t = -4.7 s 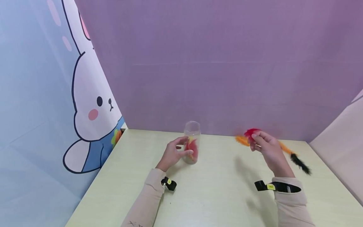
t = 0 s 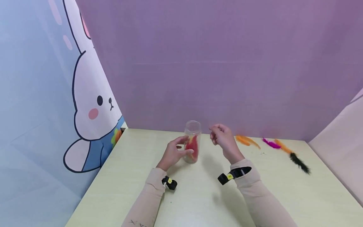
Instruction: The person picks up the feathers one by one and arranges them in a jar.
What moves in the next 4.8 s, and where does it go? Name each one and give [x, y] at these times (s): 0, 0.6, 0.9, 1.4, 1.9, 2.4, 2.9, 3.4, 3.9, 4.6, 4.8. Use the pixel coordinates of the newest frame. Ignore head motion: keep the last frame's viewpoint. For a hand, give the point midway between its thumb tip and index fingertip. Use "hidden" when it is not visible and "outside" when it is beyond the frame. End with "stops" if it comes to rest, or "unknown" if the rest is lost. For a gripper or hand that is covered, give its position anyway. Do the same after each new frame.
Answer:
thin orange feather: [252, 142] [252, 142] [252, 142] [252, 142] [252, 142] [252, 142] [254, 143] [254, 140] [258, 137] [247, 128] [241, 125]
right hand: [209, 129] [238, 144] [251, 147] [259, 152] [259, 153] [260, 151] [260, 151] [264, 146] [266, 138] [256, 127] [252, 124]

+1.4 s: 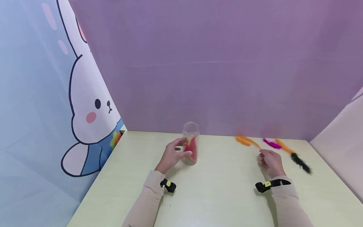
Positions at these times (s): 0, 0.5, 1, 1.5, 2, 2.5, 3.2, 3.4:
thin orange feather: [252, 142] [252, 142] [252, 142] [253, 142] [254, 139] [257, 136] [245, 128] [239, 124]
right hand: [260, 151] [259, 152] [260, 150] [260, 150] [265, 145] [265, 137] [255, 126] [250, 123]

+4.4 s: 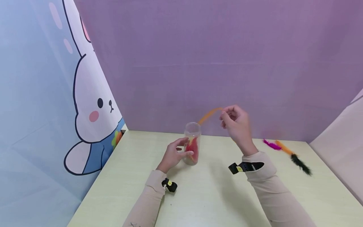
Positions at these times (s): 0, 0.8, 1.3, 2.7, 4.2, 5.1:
thin orange feather: hidden [205, 120] [201, 123] [193, 128] [195, 131] [195, 138]

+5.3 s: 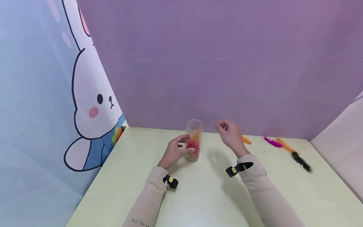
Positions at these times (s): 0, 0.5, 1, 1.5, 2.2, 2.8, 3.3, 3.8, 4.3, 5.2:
fluffy orange feather: [246, 140] [246, 140] [246, 140] [246, 140] [246, 140] [247, 142] [246, 142] [241, 134] [234, 124] [210, 117]
right hand: [215, 126] [241, 138] [253, 144] [252, 145] [253, 147] [253, 145] [253, 145] [248, 136] [242, 125] [217, 117]

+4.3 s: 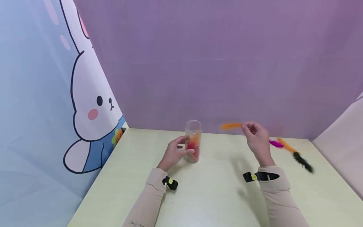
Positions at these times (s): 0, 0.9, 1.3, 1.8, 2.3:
fluffy orange feather: [231, 126] [206, 119] [201, 122] [198, 124] [194, 126]
right hand: [241, 126] [216, 118] [211, 119] [206, 119] [198, 121]

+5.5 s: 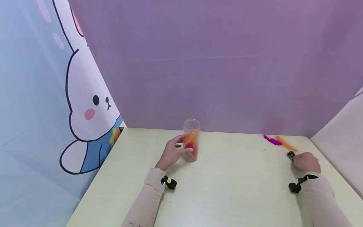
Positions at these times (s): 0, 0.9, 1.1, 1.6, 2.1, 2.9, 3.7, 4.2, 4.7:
black feather: [292, 156] [262, 144] [255, 139] [237, 129] [221, 119] [202, 114] [195, 121] [193, 128] [193, 129]
right hand: [298, 161] [265, 140] [260, 137] [242, 126] [228, 117] [208, 114] [198, 120] [197, 121] [202, 121]

